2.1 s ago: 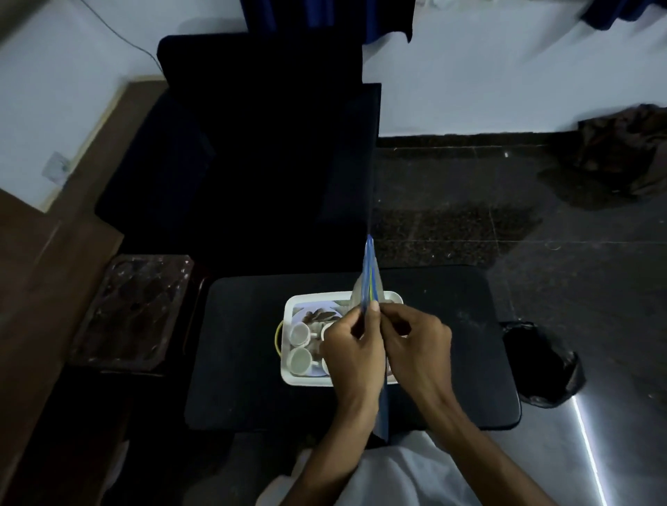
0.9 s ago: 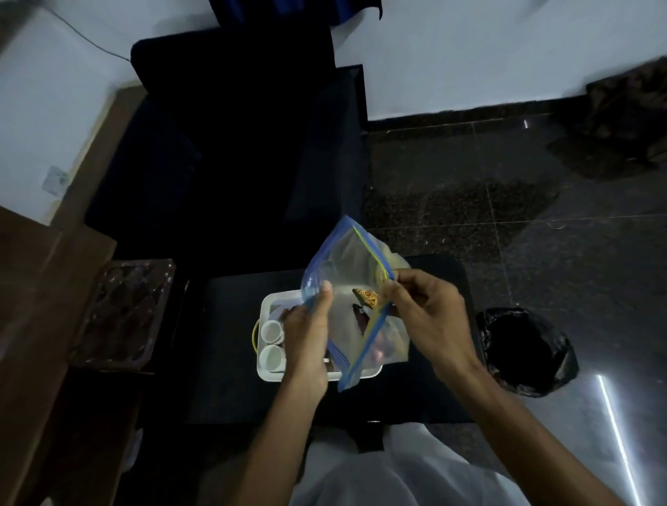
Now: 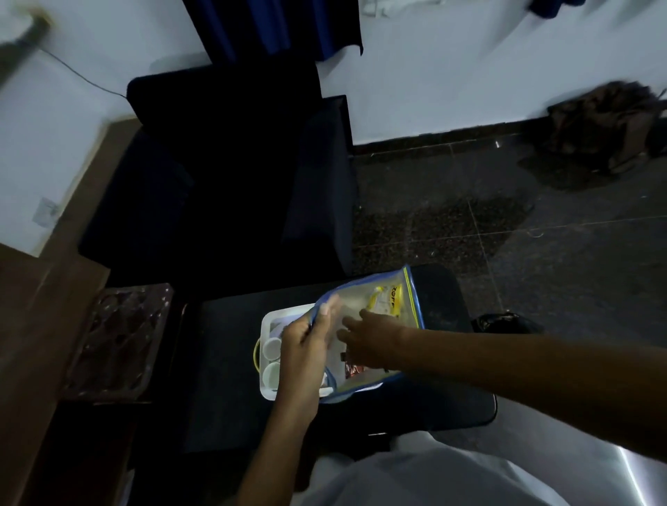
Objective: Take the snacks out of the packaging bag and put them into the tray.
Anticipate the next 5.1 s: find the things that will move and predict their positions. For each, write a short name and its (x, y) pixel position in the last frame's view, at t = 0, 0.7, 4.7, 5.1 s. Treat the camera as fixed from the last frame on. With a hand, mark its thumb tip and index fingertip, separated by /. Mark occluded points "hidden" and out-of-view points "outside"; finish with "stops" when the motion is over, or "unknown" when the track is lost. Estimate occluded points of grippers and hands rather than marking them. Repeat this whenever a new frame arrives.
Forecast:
clear zip bag with blue seal: (365, 334) (278, 347) hidden hidden
yellow Zoff soya chunks packet: (385, 302) (300, 310) hidden hidden
brown Haldiram's mixture packet: (355, 368) (307, 369) hidden hidden
green snack packet: hidden (320, 372) (422, 339) (422, 339)
left hand: (328, 303)/(344, 302) (254, 318)/(276, 315) unknown
right hand: (357, 352)/(347, 347) (294, 357)/(287, 350) unknown

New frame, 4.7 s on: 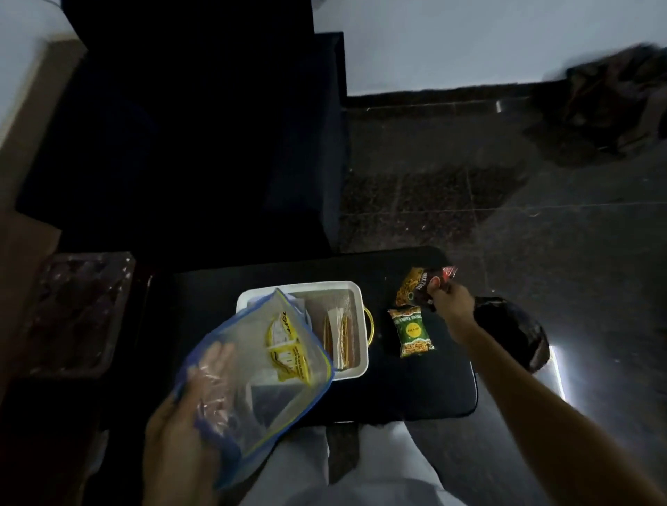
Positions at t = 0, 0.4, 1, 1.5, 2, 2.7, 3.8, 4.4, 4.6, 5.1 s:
clear zip bag with blue seal: hidden hidden (284, 383) (234, 379) (181, 414) (163, 395) (211, 420) (290, 445) (296, 440) (276, 404)
yellow Zoff soya chunks packet: hidden hidden (309, 351) (227, 360) (245, 377) (199, 395) (413, 354) (400, 374) (403, 374) (407, 370)

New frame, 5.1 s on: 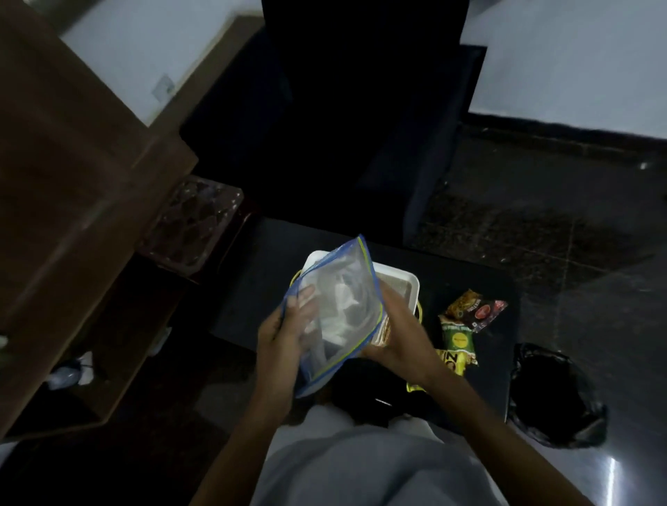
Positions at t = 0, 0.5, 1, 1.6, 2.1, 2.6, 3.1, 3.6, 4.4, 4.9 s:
clear zip bag with blue seal: (336, 313) (283, 308) (276, 246) (266, 235) (322, 257) (444, 325) (568, 359) (564, 386) hidden hidden
left hand: (295, 293)/(317, 289) (287, 256)/(296, 292) (223, 266)/(261, 276) (263, 251)/(254, 217) (313, 260)/(315, 257) (451, 314)/(453, 308) (558, 359)/(552, 366) (550, 387)/(551, 389) (500, 374)/(515, 374) (408, 368)/(414, 361)
right hand: (348, 350)/(366, 280) (287, 278)/(287, 250) (306, 232)/(322, 206) (265, 290)/(254, 276) (296, 284)/(339, 233) (442, 330)/(452, 309) (549, 386)/(556, 368) (545, 413)/(552, 398) (507, 392)/(512, 381) (444, 386)/(456, 381)

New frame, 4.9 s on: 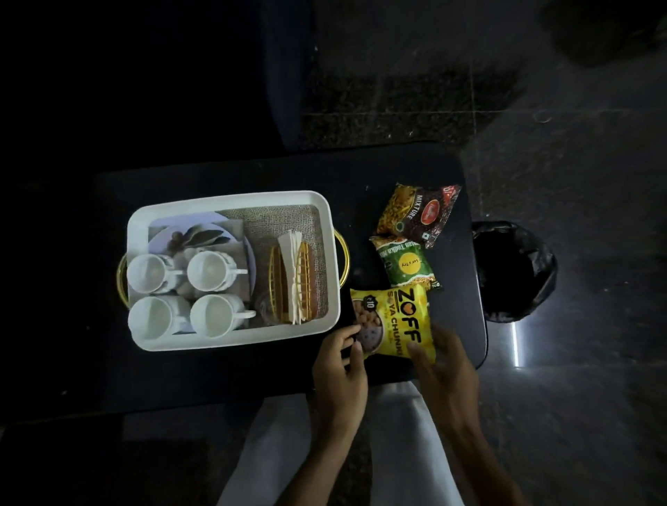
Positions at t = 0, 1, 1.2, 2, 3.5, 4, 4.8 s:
yellow Zoff soya chunks packet: (392, 322) (300, 281) (182, 227) (152, 207) (147, 211) stops
brown Haldiram's mixture packet: (419, 213) (419, 213) (419, 213) (419, 213) (420, 209) (409, 206) (257, 158)
left hand: (356, 341)/(360, 325) (278, 303)/(263, 273) (157, 256)/(139, 234) (123, 219)/(122, 224) (390, 211)/(390, 190) (390, 214)/(387, 192) (243, 170)/(236, 147)
right hand: (413, 343)/(425, 327) (322, 287)/(341, 239) (187, 279)/(205, 221) (157, 227)/(178, 214) (427, 230)/(462, 205) (418, 201)/(429, 197) (252, 136)/(261, 109)

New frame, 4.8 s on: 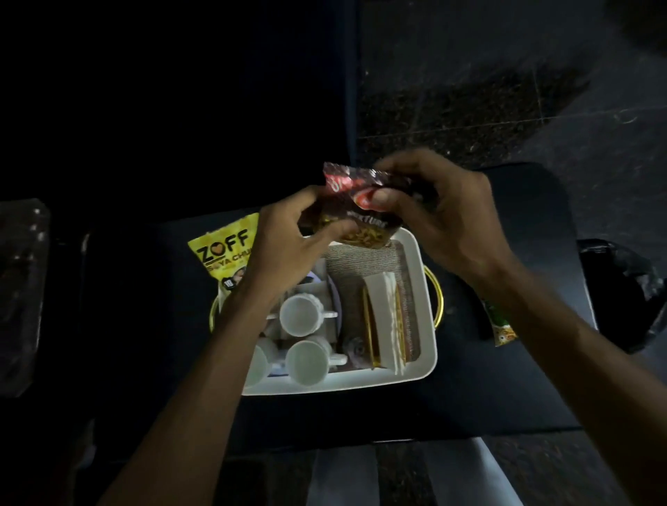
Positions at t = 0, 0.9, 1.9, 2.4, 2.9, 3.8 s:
brown Haldiram's mixture packet: (363, 207) (319, 237) (312, 241) stops
green snack packet: (499, 321) (499, 321) (499, 321) (507, 299) (521, 286) (393, 228)
left hand: (352, 222)/(340, 197) (299, 249)/(297, 242) (492, 293)/(482, 258) (504, 315)/(498, 285) (506, 295)/(510, 240) (376, 241)/(364, 219)
right hand: (376, 193)/(382, 163) (328, 246)/(340, 236) (470, 312)/(486, 276) (519, 324)/(535, 302) (529, 303)/(536, 273) (389, 242)/(406, 231)

